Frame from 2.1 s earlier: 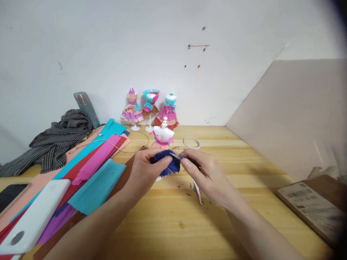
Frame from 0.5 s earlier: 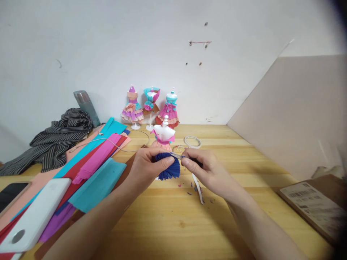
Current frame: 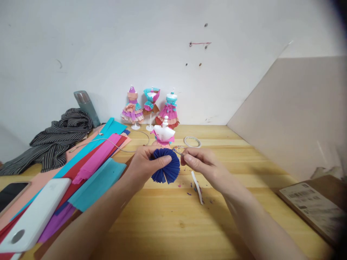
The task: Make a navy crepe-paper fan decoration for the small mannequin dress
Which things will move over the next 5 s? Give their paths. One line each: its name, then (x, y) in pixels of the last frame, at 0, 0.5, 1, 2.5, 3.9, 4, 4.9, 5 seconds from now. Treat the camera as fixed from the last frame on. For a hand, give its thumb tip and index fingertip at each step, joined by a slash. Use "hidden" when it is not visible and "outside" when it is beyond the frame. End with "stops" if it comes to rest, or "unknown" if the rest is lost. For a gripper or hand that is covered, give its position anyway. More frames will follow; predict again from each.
navy pleated crepe-paper fan: (166, 166) (167, 168) (169, 172) (167, 172) (168, 173) stops
left hand: (175, 157)/(174, 160) (177, 160)/(175, 160) (177, 165)/(176, 168) (175, 162)/(174, 166) (176, 164)/(176, 169) (176, 164)/(177, 169) (177, 166)/(177, 168) (177, 166)/(177, 170)
right hand: (181, 154)/(187, 168) (179, 157)/(190, 168) (179, 160)/(189, 171) (179, 159)/(192, 171) (177, 161)/(187, 172) stops

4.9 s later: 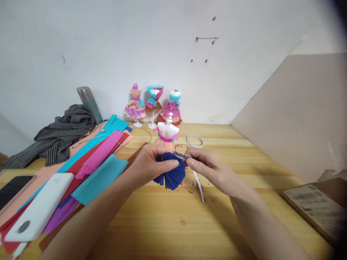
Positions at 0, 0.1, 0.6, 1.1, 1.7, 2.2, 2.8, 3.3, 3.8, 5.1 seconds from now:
left hand: (181, 164)/(180, 166) (181, 164)/(180, 167) (182, 168)/(178, 173) (186, 170)/(182, 169) (181, 164)/(180, 168) (180, 165)/(179, 170) (178, 162)/(177, 164) (180, 163)/(180, 168) (180, 167)/(180, 162) (177, 163)/(177, 163)

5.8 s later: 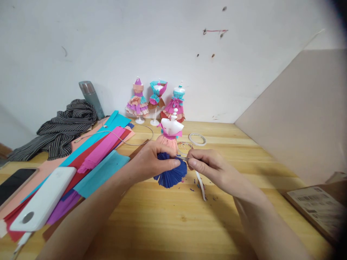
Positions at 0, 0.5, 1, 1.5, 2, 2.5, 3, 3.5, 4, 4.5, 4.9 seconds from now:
navy pleated crepe-paper fan: (171, 170) (165, 171) (167, 170) (168, 174) (168, 177) (169, 177) (169, 177) (165, 178) (165, 181) (173, 186) (173, 186)
blue thread snips: (187, 159) (196, 159) (190, 161) (191, 164) (189, 167) (189, 166) (187, 166) (196, 162) (197, 158) (188, 160) (186, 160)
left hand: (180, 163)/(177, 169) (174, 169)/(174, 165) (177, 167)/(176, 161) (177, 172)/(170, 173) (178, 175)/(173, 175) (179, 171)/(178, 174) (180, 171)/(174, 175) (177, 177)/(179, 173) (179, 177)/(180, 175) (185, 172)/(182, 179) (183, 170)/(180, 182)
right hand: (185, 158)/(198, 172) (198, 163)/(204, 171) (186, 161)/(200, 173) (185, 165)/(200, 175) (184, 168)/(197, 179) (183, 168)/(198, 178) (183, 166)/(199, 177) (189, 164)/(201, 173) (188, 164)/(200, 169) (185, 161)/(187, 162) (186, 162)/(180, 153)

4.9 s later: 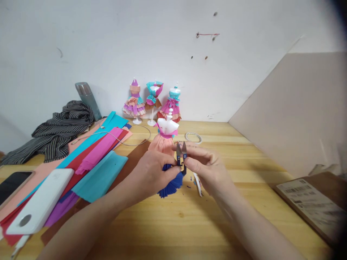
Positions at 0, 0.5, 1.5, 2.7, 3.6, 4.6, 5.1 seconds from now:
navy pleated crepe-paper fan: (170, 183) (164, 179) (150, 172) (170, 182) (179, 164) stops
blue thread snips: (182, 157) (175, 154) (163, 146) (184, 155) (204, 155) (206, 147) (204, 146)
right hand: (181, 159)/(176, 151) (228, 144)/(231, 161) (170, 204)/(166, 179) (187, 156)/(180, 152) (190, 161)/(188, 160) (190, 151)/(189, 152) (190, 150)/(189, 151)

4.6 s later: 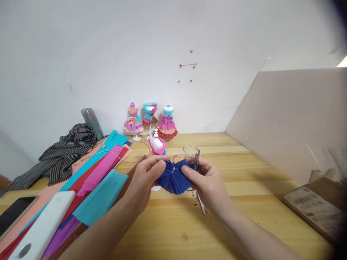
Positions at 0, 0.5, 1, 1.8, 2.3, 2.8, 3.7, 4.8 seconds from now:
navy pleated crepe-paper fan: (173, 177) (173, 177) (170, 178) (171, 186) (169, 174) (152, 159) (160, 164) (169, 173)
blue thread snips: (196, 161) (195, 160) (195, 164) (184, 165) (206, 176) (162, 210) stops
left hand: (169, 162)/(172, 162) (168, 159)/(172, 163) (164, 156)/(167, 175) (179, 178)/(176, 180) (169, 162)/(169, 168) (154, 152)/(155, 155) (162, 156)/(163, 157) (171, 184)/(179, 163)
right hand: (180, 165)/(182, 166) (180, 165)/(182, 165) (179, 168)/(180, 158) (176, 174)/(180, 169) (187, 171)/(186, 163) (173, 211)/(169, 211) (162, 174)/(160, 151) (170, 173)/(168, 168)

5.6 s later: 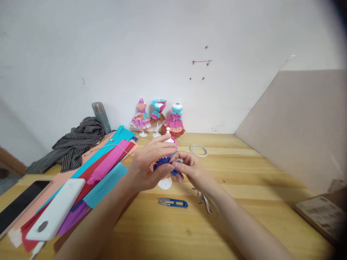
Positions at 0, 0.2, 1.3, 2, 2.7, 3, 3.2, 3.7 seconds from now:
navy pleated crepe-paper fan: (169, 165) (169, 165) (181, 172) (180, 170) (179, 168) (180, 171) (179, 170) (181, 175)
left hand: (174, 169)/(180, 153) (170, 169)/(180, 150) (186, 169)/(174, 167) (182, 164)/(178, 164) (182, 161)/(176, 162) (183, 163)/(178, 165) (178, 158)/(178, 161) (183, 190)/(187, 161)
right hand: (171, 162)/(172, 165) (172, 162)/(172, 164) (204, 167)/(181, 165) (187, 173)/(179, 155) (187, 172)/(180, 161) (187, 173)/(181, 168) (187, 170)/(180, 168) (188, 176)/(182, 176)

